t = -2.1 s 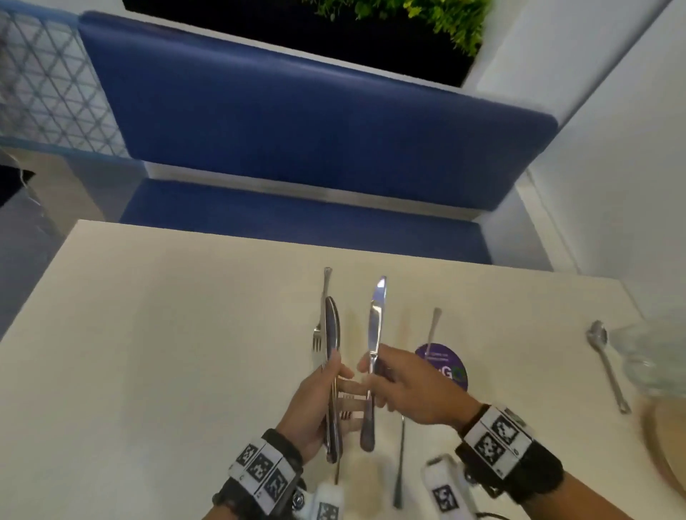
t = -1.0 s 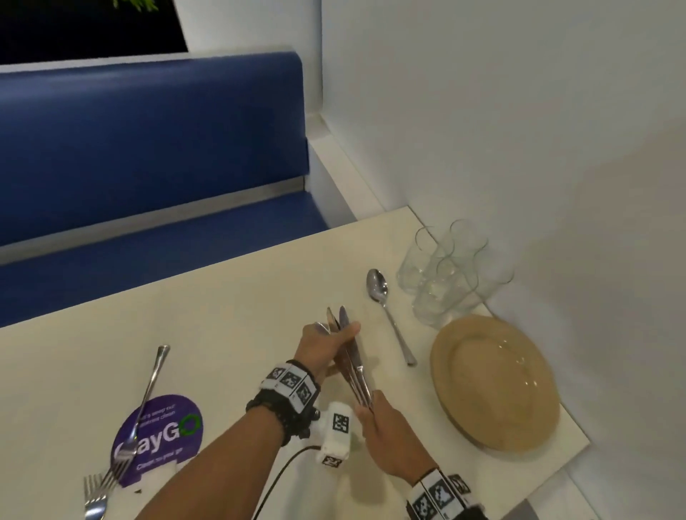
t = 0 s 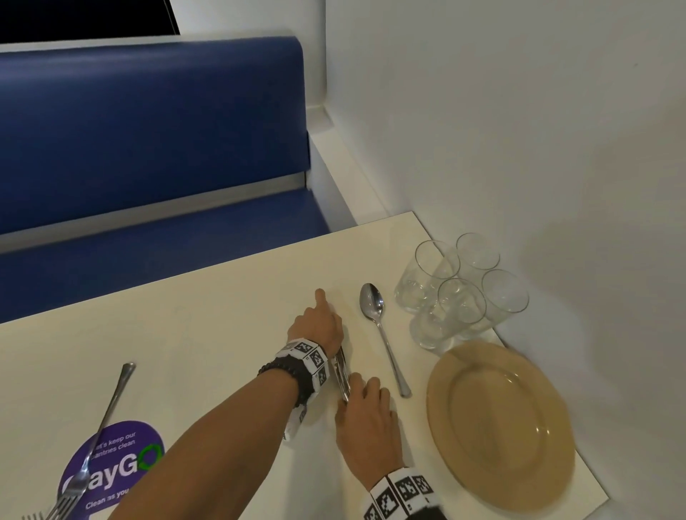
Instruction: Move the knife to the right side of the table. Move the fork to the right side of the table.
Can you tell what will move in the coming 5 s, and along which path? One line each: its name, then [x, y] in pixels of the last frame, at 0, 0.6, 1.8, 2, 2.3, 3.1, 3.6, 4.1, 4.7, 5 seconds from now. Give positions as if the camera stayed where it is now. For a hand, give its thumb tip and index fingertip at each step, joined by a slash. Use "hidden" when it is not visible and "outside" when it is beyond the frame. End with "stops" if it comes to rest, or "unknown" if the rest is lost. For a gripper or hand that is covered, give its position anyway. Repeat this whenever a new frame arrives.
left hand: [333, 314]/[321, 300] [317, 343]/[298, 325] [335, 364]/[318, 367] [340, 375]/[323, 371] [342, 374]/[320, 369] outside outside outside outside outside
right hand: [338, 415]/[346, 395] [342, 385]/[353, 369] [354, 367]/[350, 352] [349, 370]/[345, 357] [349, 373]/[346, 358] outside outside outside outside [87, 460]/[74, 430]

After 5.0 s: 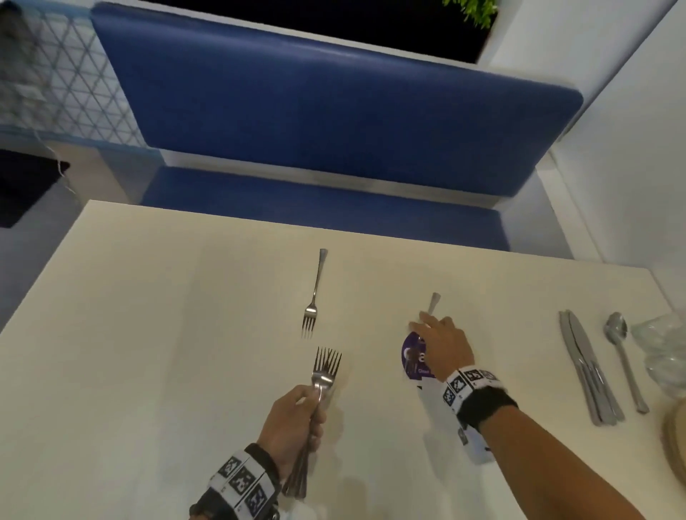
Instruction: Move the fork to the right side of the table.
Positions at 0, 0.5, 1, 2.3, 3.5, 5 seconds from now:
silver fork: [310, 421] [310, 413] [274, 425] hidden hidden hidden
silver fork: [424, 330] [386, 389] [281, 424] hidden hidden hidden
silver fork: [315, 292] [315, 292] [315, 292] [296, 421] [507, 410] [555, 355]
round tan plate: [679, 442] [679, 442] [679, 442] [679, 442] [679, 442] outside
left hand: [316, 396]/[326, 405] [311, 392]/[326, 401] [288, 404]/[299, 412] [306, 387]/[315, 420] [506, 367]/[509, 380] [522, 353]/[512, 351]
right hand: [423, 342]/[411, 320] [381, 379]/[385, 387] [289, 401]/[300, 414] [303, 361]/[314, 357] [530, 439]/[527, 449] outside

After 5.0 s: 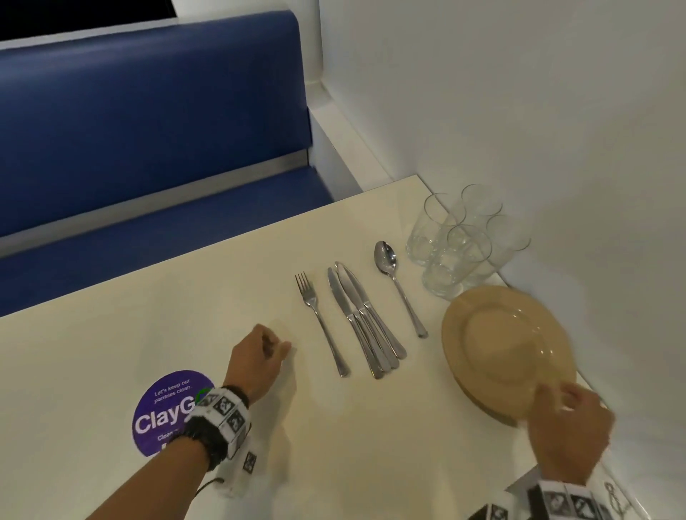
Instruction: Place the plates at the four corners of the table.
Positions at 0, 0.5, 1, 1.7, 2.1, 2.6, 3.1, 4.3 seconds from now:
round tan plate: [509, 352] [390, 442] outside outside outside outside outside [2, 509]
left hand: [288, 342]/[276, 346] [298, 445]/[286, 451] outside outside outside outside outside outside

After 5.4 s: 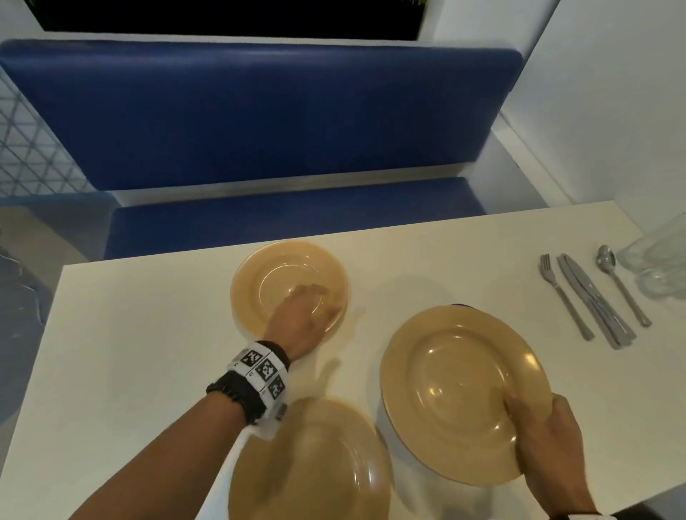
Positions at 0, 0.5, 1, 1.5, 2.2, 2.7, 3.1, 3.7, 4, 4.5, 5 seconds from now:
round tan plate: [465, 392] [464, 340] [458, 274] [455, 264] [474, 264] [469, 265] [465, 268] stops
round tan plate: [311, 472] [311, 472] [311, 472] [311, 472] [311, 472] [311, 472] [311, 472] [311, 472] [311, 472] [310, 492] [314, 503]
round tan plate: hidden [436, 354] [426, 363] [461, 385] [554, 449] [552, 442] [552, 442] [552, 442] [552, 442] [545, 447] [541, 445]
left hand: [341, 301]/[328, 293] [385, 307]/[397, 325] [379, 356]/[377, 355] [409, 371]/[406, 366] [503, 423]/[474, 433] [465, 411]/[443, 417] [465, 414]/[437, 409] [453, 411]/[436, 411] [369, 384]/[358, 384] [352, 509]/[319, 455] [359, 513]/[330, 473]
right hand: [510, 389]/[523, 394] [495, 318]/[503, 300] [471, 279]/[498, 259] [475, 271]/[505, 258] [571, 433]/[583, 433] [477, 318]/[466, 286] [473, 328]/[464, 295] [471, 329]/[464, 294] [518, 352]/[511, 323] [527, 469]/[522, 430] [528, 471]/[524, 431]

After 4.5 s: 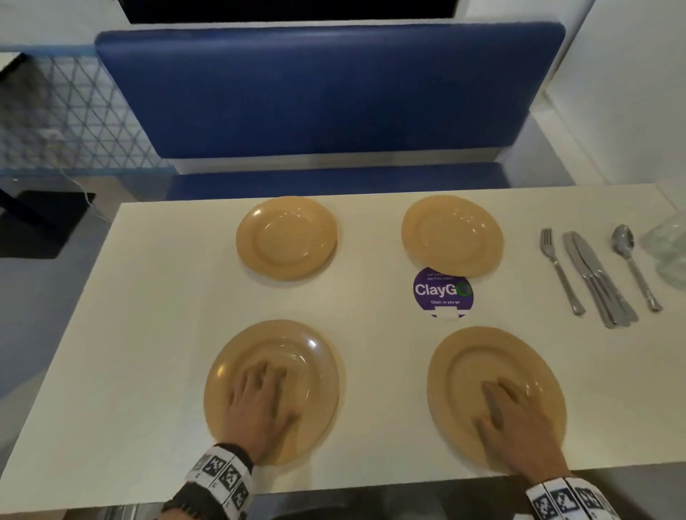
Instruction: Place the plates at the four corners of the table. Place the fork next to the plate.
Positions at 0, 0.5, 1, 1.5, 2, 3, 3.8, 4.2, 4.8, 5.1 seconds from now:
silver fork: [562, 271] [562, 271] [562, 271] [562, 272] [569, 287] [449, 361] [423, 402] [423, 399] [423, 393] [423, 393]
left hand: [302, 408]/[285, 366] [306, 410]/[289, 378] [430, 354]/[419, 367] [456, 378]/[444, 376] [521, 465]/[505, 403] [447, 346]/[449, 357] [425, 387]/[421, 385] [426, 382]/[420, 380] [408, 363]/[406, 362] [435, 365]/[437, 373]
right hand: [473, 412]/[480, 382] [476, 415]/[483, 384] [567, 344]/[561, 351] [558, 274]/[567, 281] [566, 288]/[569, 295] [535, 354]/[546, 368] [579, 395]/[589, 407] [571, 395]/[579, 407] [531, 380]/[543, 392] [437, 378]/[448, 390]

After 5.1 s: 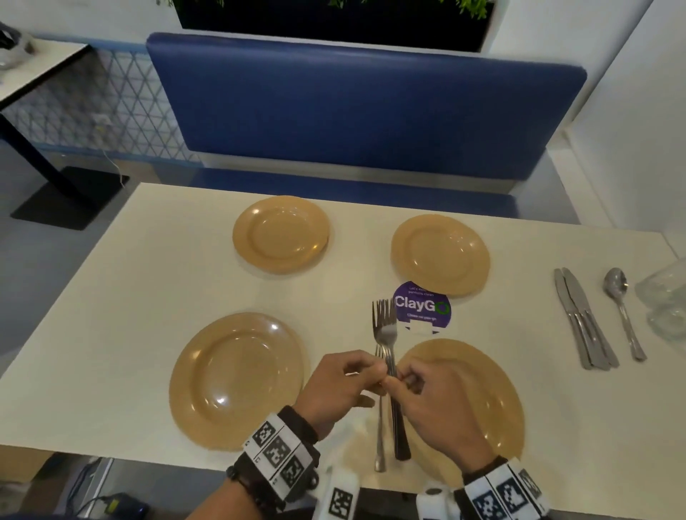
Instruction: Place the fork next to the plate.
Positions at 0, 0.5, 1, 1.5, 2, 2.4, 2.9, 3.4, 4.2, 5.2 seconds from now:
silver fork: hidden hidden hidden hidden hidden hidden [201, 343] [211, 318] [201, 248] [196, 268]
silver fork: hidden [265, 378] [292, 394] [287, 399] [286, 403] [195, 345] [203, 339] [237, 316] [344, 255] [330, 244]
silver fork: hidden [205, 361] [163, 382] [169, 382] [170, 382] [181, 348] [181, 348] [181, 348] [181, 348] hidden
left hand: [383, 366]/[385, 376] [204, 344]/[211, 353] [175, 371]/[169, 374] [177, 369]/[172, 372] [177, 365]/[170, 369] [203, 327]/[213, 341] [222, 328]/[229, 347] [232, 314]/[235, 327] [215, 230]/[229, 241] [214, 255]/[224, 265]
right hand: [381, 378]/[390, 391] [256, 377]/[258, 387] [283, 394]/[284, 407] [279, 399]/[282, 414] [276, 403]/[279, 416] [192, 346]/[189, 359] [242, 298]/[245, 300] [290, 288]/[292, 293] [342, 272]/[342, 272] [329, 247]/[328, 246]

